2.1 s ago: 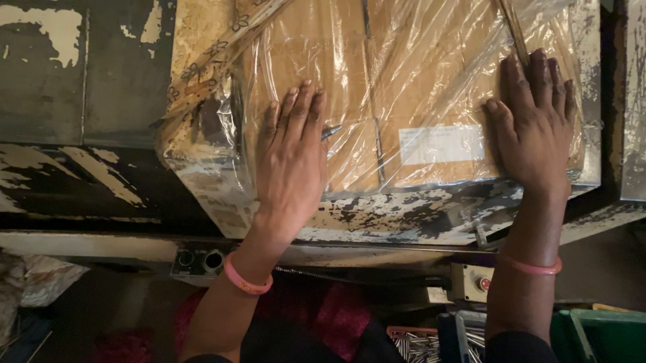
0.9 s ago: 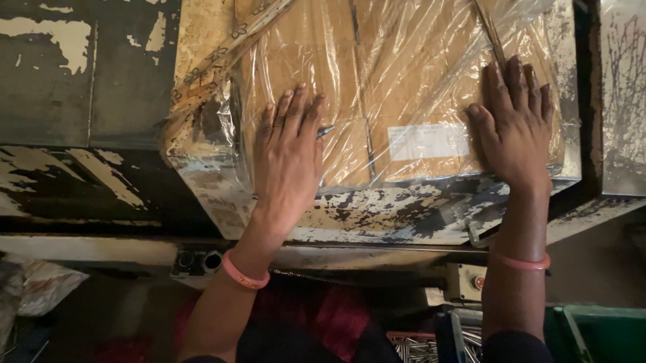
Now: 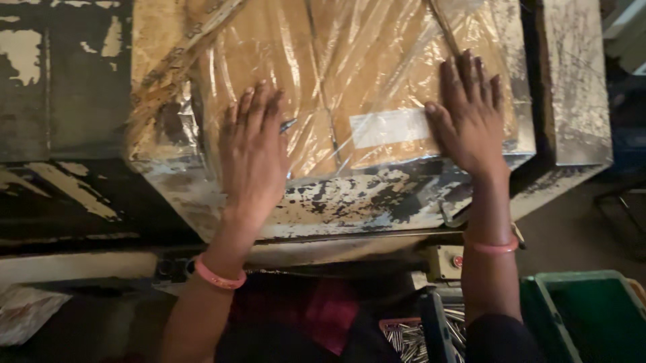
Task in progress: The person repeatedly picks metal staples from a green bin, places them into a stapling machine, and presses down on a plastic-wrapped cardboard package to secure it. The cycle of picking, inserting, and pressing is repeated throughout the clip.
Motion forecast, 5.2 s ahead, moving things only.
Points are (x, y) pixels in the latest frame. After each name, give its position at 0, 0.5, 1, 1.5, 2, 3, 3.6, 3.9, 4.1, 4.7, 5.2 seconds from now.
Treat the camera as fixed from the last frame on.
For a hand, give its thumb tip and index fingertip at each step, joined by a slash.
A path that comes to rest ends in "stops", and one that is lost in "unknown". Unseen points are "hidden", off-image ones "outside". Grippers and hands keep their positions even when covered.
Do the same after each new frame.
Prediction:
sliding machine door with plastic-wrapped cardboard cover: (338, 99) (338, 99) (338, 99) (298, 91) (78, 145) (15, 117) (22, 116) (15, 122) (96, 163) stops
steel pin: (286, 126) (400, 184) (499, 233) (502, 223) (401, 220) (315, 74) (311, 68) hidden hidden hidden hidden
left hand: (281, 126)/(274, 89) (420, 215)/(435, 180) (466, 208)/(459, 190) (456, 193)/(445, 194) (307, 212)/(302, 222) (274, 245)/(273, 253) (273, 247)/(272, 250) (277, 248)/(277, 248) (258, 251)/(255, 244) (190, 310)/(185, 308) (187, 303)/(185, 304)
right hand: (433, 100)/(451, 56) (420, 222)/(428, 190) (497, 236)/(485, 230) (526, 226)/(510, 220) (409, 218)/(397, 214) (307, 69)/(307, 66) (329, 61)/(316, 65) (313, 57)/(305, 64) (317, 62)/(308, 67) (329, 65)/(322, 66) (322, 71)/(312, 67)

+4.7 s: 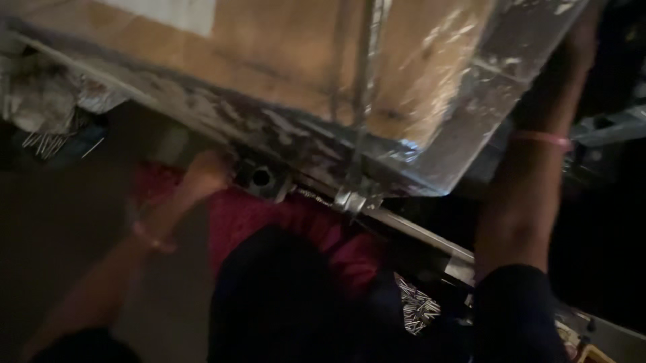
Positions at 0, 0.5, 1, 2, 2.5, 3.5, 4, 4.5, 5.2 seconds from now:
sliding machine door with plastic-wrapped cardboard cover: (202, 40) (202, 40) (202, 40) (368, 110) (465, 177) outside stops
left hand: (232, 174)/(229, 169) (233, 168)/(232, 167) (255, 165)/(241, 164) (345, 191)/(315, 137) (486, 304)/(480, 232) (533, 210)/(612, 174) (519, 129)/(534, 6) (511, 136)/(555, 33) (519, 138)/(559, 35)
right hand: outside (566, 3)/outside outside (496, 284)/(502, 279) (492, 283)/(520, 278) outside outside outside outside

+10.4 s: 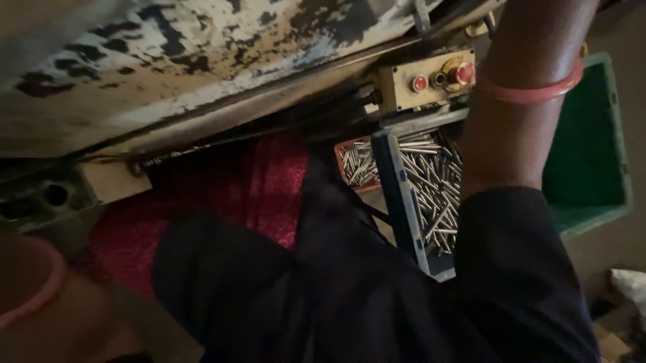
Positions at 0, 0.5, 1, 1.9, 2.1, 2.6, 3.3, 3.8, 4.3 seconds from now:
sliding machine door with plastic-wrapped cardboard cover: (192, 40) (192, 40) (192, 40) (192, 40) (192, 40) outside outside outside hidden
steel pin: hidden hidden hidden (456, 101) (449, 83) (407, 19) (267, 102) (118, 132) (224, 50)

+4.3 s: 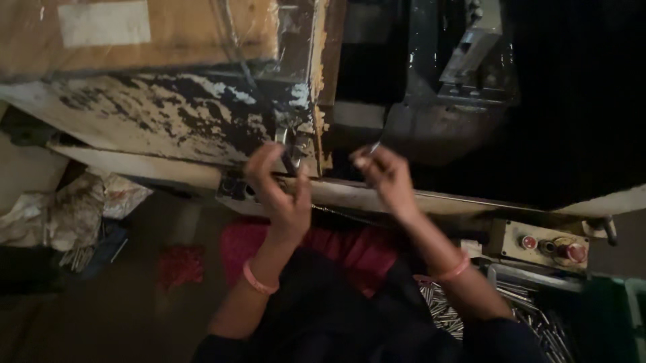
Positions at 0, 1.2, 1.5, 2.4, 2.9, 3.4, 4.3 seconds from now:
sliding machine door with plastic-wrapped cardboard cover: (111, 45) outside outside (153, 37) (153, 37) (153, 37) (126, 22)
steel pin: (371, 150) (420, 19) outside hidden hidden hidden hidden
left hand: (309, 164)/(287, 144) (294, 176)/(279, 161) (294, 178)/(277, 165) (249, 190)/(241, 191) (231, 224)/(224, 224) (230, 211)/(225, 205) (303, 166)/(262, 146)
right hand: (359, 159)/(356, 154) outside outside (437, 8)/(433, 10) outside/(423, 3) outside (424, 71)/(413, 77)

